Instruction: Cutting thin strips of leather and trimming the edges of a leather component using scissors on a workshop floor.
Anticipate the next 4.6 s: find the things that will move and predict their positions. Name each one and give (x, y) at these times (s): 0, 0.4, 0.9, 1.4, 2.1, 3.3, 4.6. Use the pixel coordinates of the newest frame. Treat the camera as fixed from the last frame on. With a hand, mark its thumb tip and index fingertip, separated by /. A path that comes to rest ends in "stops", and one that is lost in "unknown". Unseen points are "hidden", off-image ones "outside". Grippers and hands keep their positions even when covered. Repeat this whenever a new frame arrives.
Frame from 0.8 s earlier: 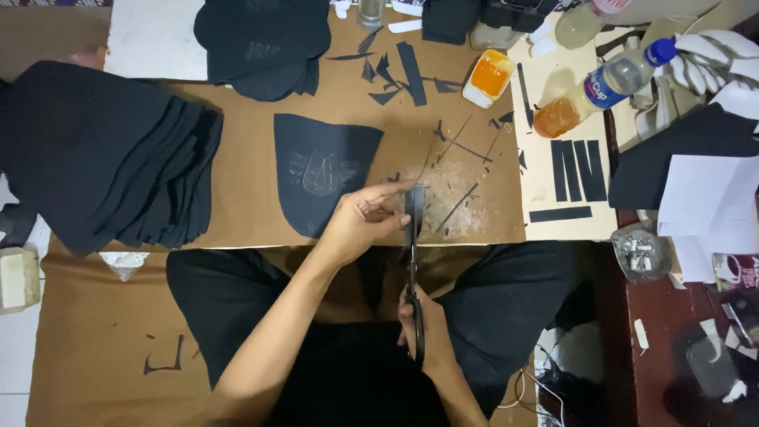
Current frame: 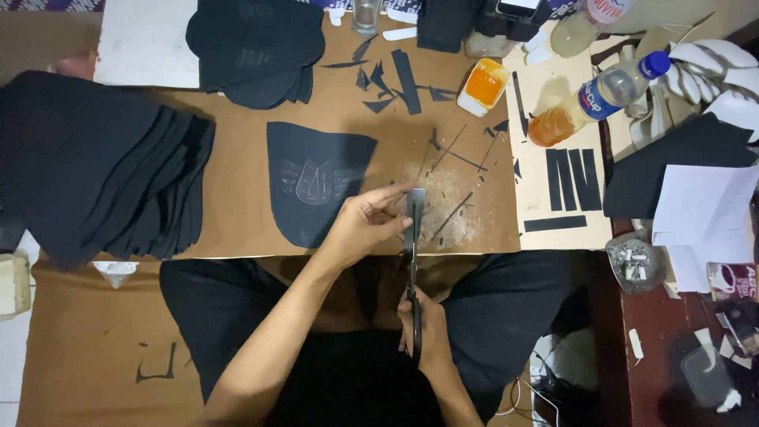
large black scissors: (413, 275) (418, 265) (418, 248) (457, 208) (416, 284) (409, 276) (482, 192)
small black leather strip: (414, 210) (417, 208) (414, 195) (387, 181) (375, 207) (382, 211) (353, 231)
left hand: (410, 223)/(417, 183) (415, 221)/(421, 181) (413, 205)/(411, 173) (389, 187)/(383, 152) (372, 208)/(374, 219) (389, 211)/(382, 226) (352, 233)/(354, 225)
right hand: (395, 297)/(400, 315) (408, 286)/(404, 299) (407, 261)/(407, 281) (447, 227)/(449, 225) (408, 302)/(405, 305) (396, 301)/(404, 310) (478, 217)/(501, 206)

